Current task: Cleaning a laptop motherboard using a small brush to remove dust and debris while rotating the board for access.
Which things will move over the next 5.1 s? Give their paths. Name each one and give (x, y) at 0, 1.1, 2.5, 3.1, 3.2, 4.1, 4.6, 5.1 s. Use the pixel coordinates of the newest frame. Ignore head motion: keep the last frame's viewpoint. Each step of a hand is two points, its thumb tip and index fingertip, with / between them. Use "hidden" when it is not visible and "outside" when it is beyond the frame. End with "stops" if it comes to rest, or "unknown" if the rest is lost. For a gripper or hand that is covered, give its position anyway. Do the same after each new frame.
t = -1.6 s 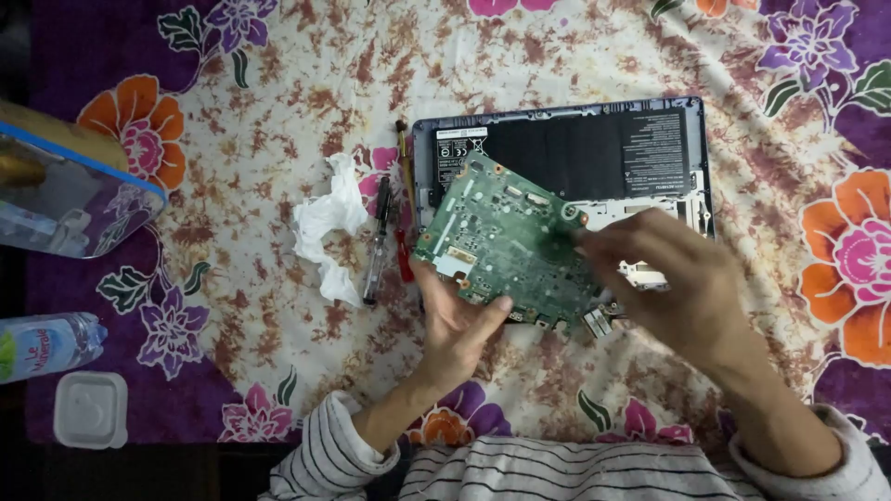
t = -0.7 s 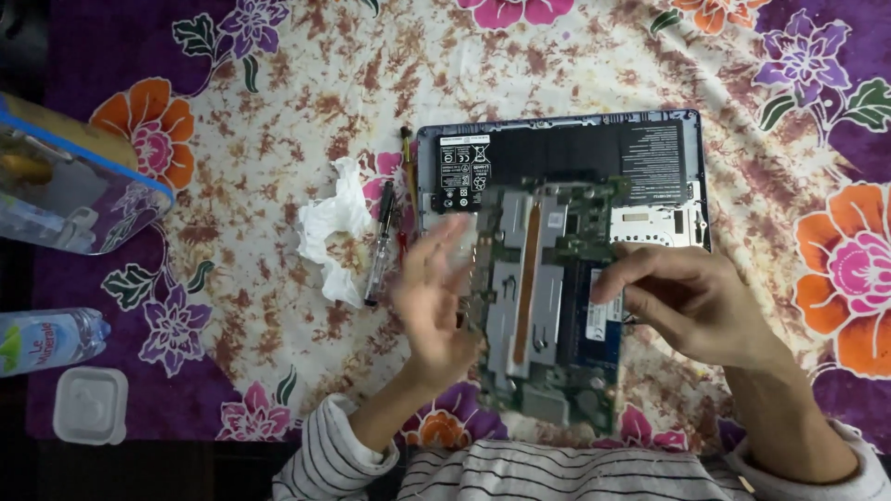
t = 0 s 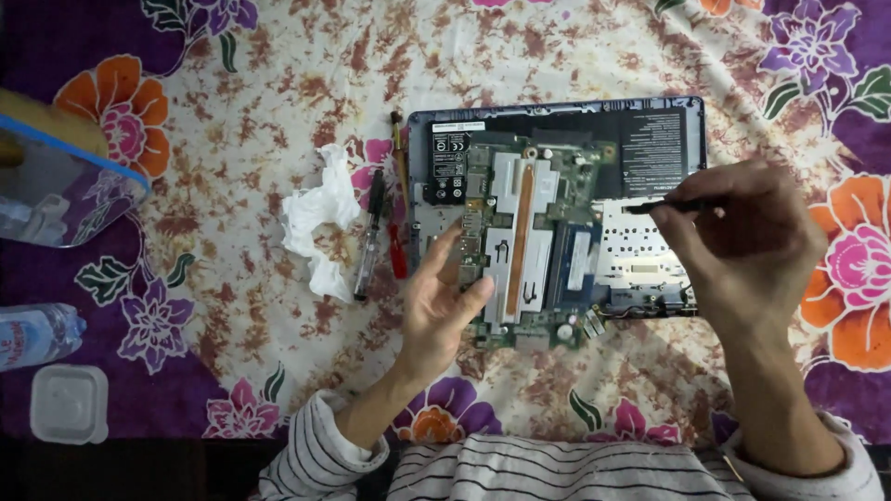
green laptop motherboard: (535, 242) (542, 242) (543, 243) (543, 243) (542, 243) (547, 269) stops
small black brush: (668, 206) (569, 243) (583, 245) (593, 230) (580, 244) (612, 223) (623, 224) (614, 250)
left hand: (482, 286)/(467, 242) (500, 294)/(478, 236) (505, 305)/(480, 250) (508, 307)/(479, 253) (507, 307)/(480, 252) (492, 306)/(474, 248) stops
right hand: (661, 208)/(697, 197) (584, 266)/(580, 265) (598, 261)/(596, 269) (609, 244)/(607, 246) (586, 265)/(591, 270) (629, 240)/(633, 247) (639, 243)/(639, 242) (622, 270)/(626, 268)

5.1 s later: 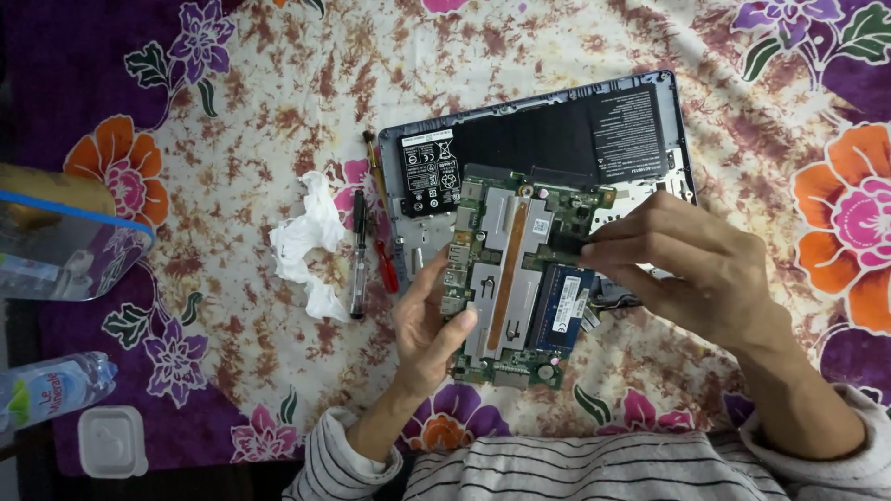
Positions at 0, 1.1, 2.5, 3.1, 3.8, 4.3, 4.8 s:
green laptop motherboard: (522, 274) (524, 277) (534, 286) (535, 286) (541, 275) (550, 314) (547, 313)
small black brush: (576, 246) (595, 223) (592, 230) (603, 238) (676, 234) (684, 294) (686, 297)
left hand: (470, 313)/(450, 256) (472, 316)/(453, 256) (479, 325)/(464, 270) (481, 326)/(465, 274) (473, 340)/(474, 317) (494, 354)/(495, 315) (493, 356)/(495, 345)
right hand: (587, 266)/(590, 263) (613, 239)/(628, 257) (605, 249)/(612, 250) (619, 255)/(626, 262) (714, 260)/(721, 256) (717, 305)/(716, 328) (717, 317)/(725, 329)

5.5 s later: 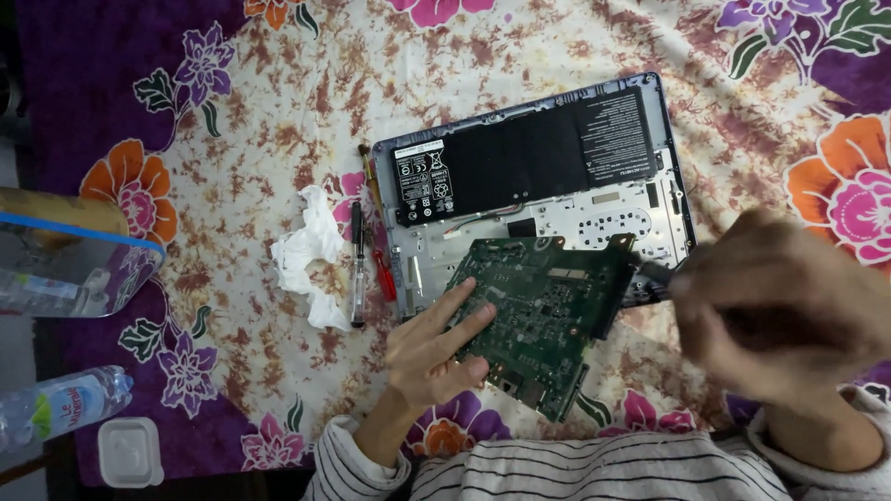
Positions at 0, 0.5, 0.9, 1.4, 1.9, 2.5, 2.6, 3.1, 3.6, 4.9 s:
green laptop motherboard: (539, 319) (530, 321) (529, 285) (506, 271) (503, 276) (487, 277) (484, 275) (496, 289) (502, 288) (506, 286)
small black brush: (660, 276) (645, 284) (659, 256) (602, 251) (601, 225) (585, 236) (571, 255) (580, 254) (578, 242) (551, 268)
left hand: (486, 360)/(488, 341) (472, 364)/(477, 320) (452, 342)/(471, 319) (460, 320)/(433, 267) (453, 321)/(425, 270) (435, 315)/(409, 249) (432, 314)/(404, 254) (440, 319)/(416, 259) (448, 322)/(421, 261) (456, 326)/(436, 284)
right hand: (664, 313)/(719, 358) (667, 300)/(661, 310) (701, 276)/(702, 281) (641, 269)/(633, 279) (640, 257)/(632, 266) (618, 240)/(601, 245) (613, 257)/(591, 273) (623, 247)/(600, 264) (607, 265)/(598, 266) (573, 295)/(562, 287)

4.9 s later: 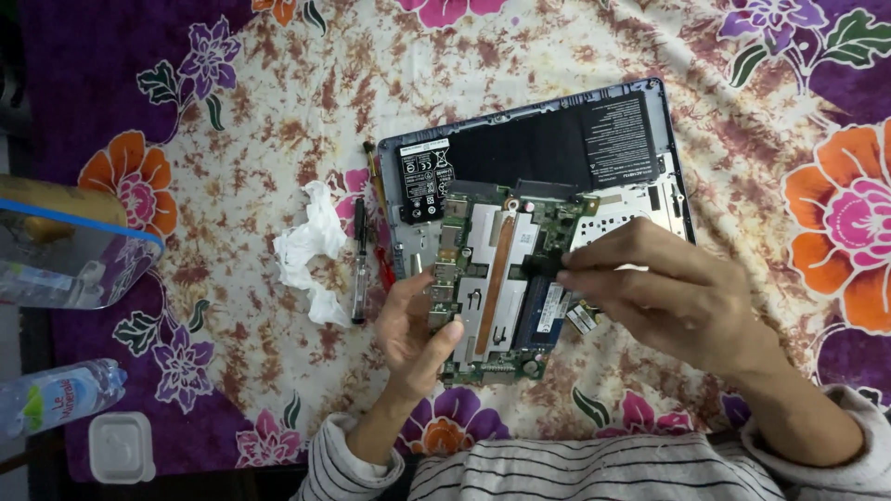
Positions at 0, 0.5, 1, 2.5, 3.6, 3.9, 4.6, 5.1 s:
green laptop motherboard: (508, 284) (510, 286) (515, 291) (527, 296) (541, 304) (545, 307) (548, 308) (538, 303)
small black brush: (555, 264) (588, 229) (594, 227) (578, 244) (572, 251) (562, 257) (567, 259) (557, 255)
left hand: (458, 322)/(438, 280) (460, 323)/(440, 285) (462, 331)/(449, 285) (476, 338)/(467, 294) (492, 341)/(484, 296) (495, 346)/(492, 305) (501, 348)/(497, 305) (492, 342)/(483, 293)
right hand: (577, 291)/(566, 283) (607, 262)/(611, 259) (609, 255)/(616, 253) (591, 282)/(594, 288) (584, 292)/(582, 284) (576, 280)/(578, 282) (582, 301)/(578, 286) (574, 303)/(577, 298)

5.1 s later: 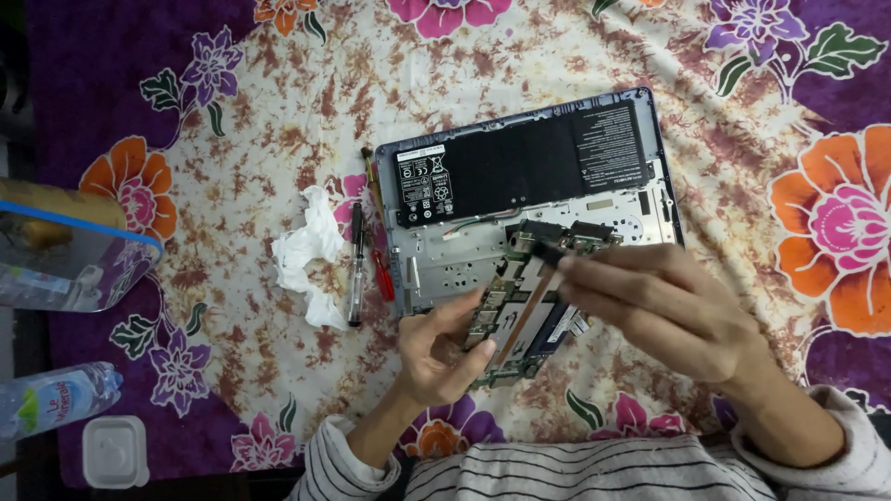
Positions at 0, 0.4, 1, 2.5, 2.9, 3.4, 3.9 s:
small black brush: (550, 255) (551, 256) (553, 265) (558, 244) (546, 269) (547, 274) (537, 290)
left hand: (488, 342)/(479, 294) (490, 342)/(479, 295) (495, 349)/(497, 309) (476, 335)/(465, 289) (485, 341)/(474, 296) stops
right hand: (567, 301)/(569, 296) (567, 305)/(567, 296) (565, 322)/(565, 308) (580, 274)/(579, 280) (566, 295)/(576, 282) (557, 300)/(566, 279) (542, 322)/(557, 300)

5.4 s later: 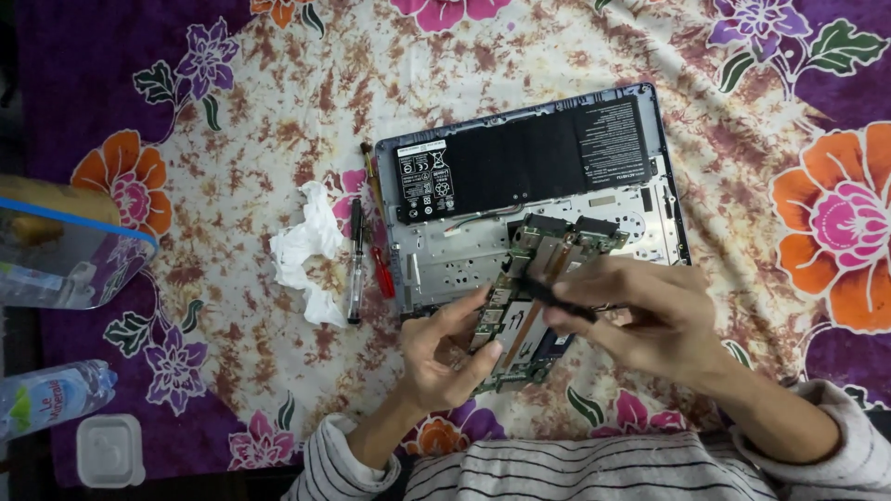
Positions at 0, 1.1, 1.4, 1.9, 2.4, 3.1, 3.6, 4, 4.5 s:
small black brush: (553, 299) (534, 302) (533, 303) (531, 290) (534, 285) (531, 290) (520, 317) (514, 317) (536, 290)
right hand: (555, 328)/(565, 306) (556, 321)/(550, 326) (559, 324)/(546, 315) (555, 323)/(546, 308) (560, 309)/(556, 307) (567, 311)/(548, 305) (538, 339)/(521, 335) (531, 341)/(520, 334) (555, 315)/(542, 307)

